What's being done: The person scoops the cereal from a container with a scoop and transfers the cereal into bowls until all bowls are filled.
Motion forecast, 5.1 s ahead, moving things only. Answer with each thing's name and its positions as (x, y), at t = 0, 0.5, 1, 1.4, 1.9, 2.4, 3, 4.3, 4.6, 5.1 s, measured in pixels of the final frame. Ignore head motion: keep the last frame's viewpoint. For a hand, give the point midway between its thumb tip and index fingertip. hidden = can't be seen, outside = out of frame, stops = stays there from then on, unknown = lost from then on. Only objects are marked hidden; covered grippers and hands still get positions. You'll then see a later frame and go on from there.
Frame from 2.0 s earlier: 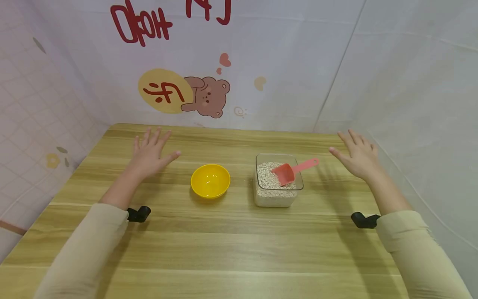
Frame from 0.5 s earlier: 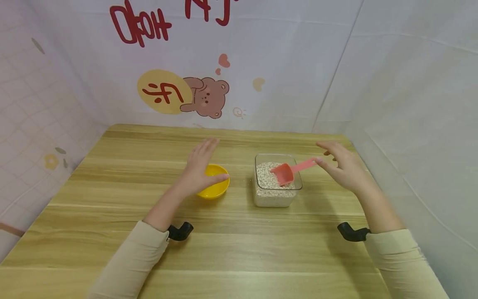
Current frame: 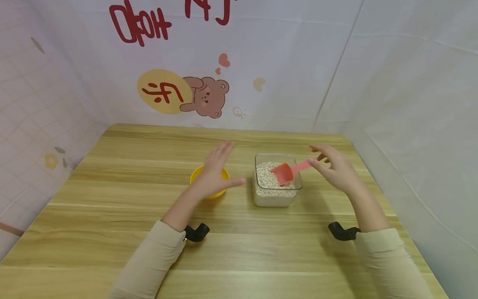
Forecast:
left hand: (241, 160) (254, 164) (260, 165) (265, 169) unknown
right hand: (311, 153) (305, 156) (302, 160) (300, 162) (300, 165) (298, 170) (303, 167) (300, 165) (299, 168) (296, 171)

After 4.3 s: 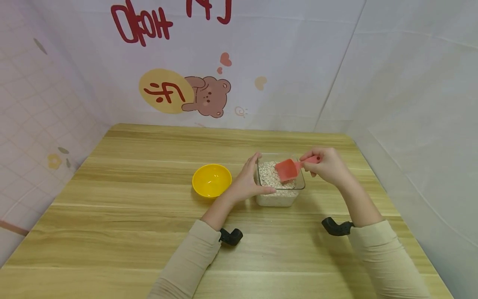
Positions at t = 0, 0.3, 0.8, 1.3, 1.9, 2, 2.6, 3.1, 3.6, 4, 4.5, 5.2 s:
right hand: (303, 165) (302, 168) (299, 171) (297, 171) (292, 171) (292, 171) (294, 171) (296, 171) (298, 169) (301, 169) (304, 168) (304, 166)

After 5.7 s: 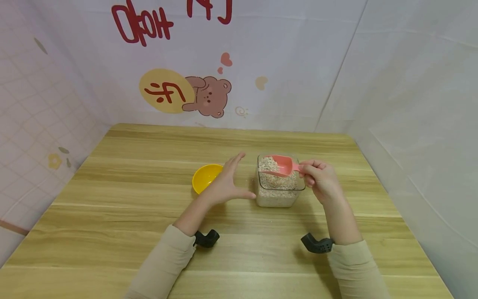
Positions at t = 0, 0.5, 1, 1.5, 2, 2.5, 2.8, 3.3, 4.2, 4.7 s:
pink plastic scoop: (285, 166) (276, 166) (262, 166) (250, 165) (242, 164) (237, 165) (236, 165) (232, 168) stops
left hand: (251, 173) (234, 173) (218, 174) (209, 175) (205, 178) stops
right hand: (301, 166) (292, 166) (277, 166) (264, 163) (256, 161) (249, 161) (246, 162) (241, 164) stops

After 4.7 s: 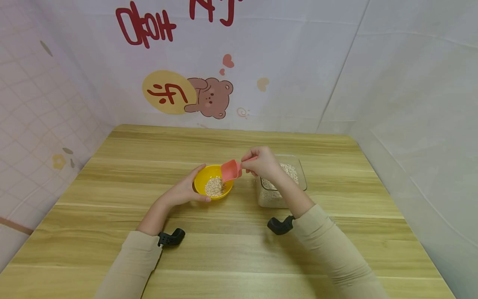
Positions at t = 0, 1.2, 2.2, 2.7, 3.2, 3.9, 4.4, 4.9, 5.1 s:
pink plastic scoop: (235, 169) (238, 168) (259, 164) (275, 161) (288, 162) (291, 168) (292, 170) (292, 175) (291, 176)
left hand: (208, 182) (208, 181) (218, 173) (229, 173) (244, 172) (262, 174) (267, 173) stops
right hand: (242, 166) (250, 165) (274, 162) (291, 161) (303, 162) (306, 168) (306, 168) (305, 172) (303, 173)

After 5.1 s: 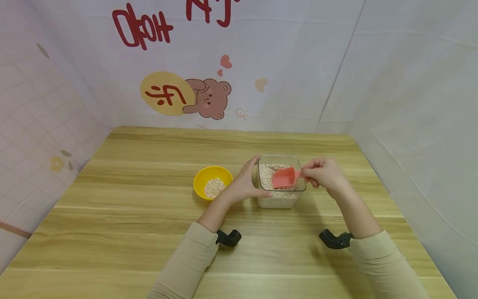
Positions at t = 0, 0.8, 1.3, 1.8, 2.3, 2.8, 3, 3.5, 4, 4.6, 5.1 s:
pink plastic scoop: (289, 176) (282, 178) (281, 176) (280, 175) (280, 172) (281, 171) (282, 171) stops
right hand: (302, 174) (291, 176) (290, 175) (290, 172) (291, 171) (293, 170) (294, 170) (298, 171) stops

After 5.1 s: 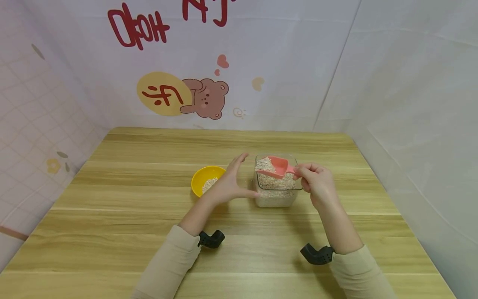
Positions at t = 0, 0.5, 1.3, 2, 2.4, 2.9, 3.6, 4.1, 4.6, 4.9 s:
pink plastic scoop: (282, 167) (272, 167) (251, 167) (238, 167) (232, 167) (230, 169) (229, 171) (231, 170) stops
left hand: (254, 173) (240, 172) (216, 176) (206, 178) (205, 181) stops
right hand: (296, 169) (286, 169) (264, 168) (251, 166) (243, 164) (238, 165) (235, 168) (238, 167) (241, 166) (244, 166)

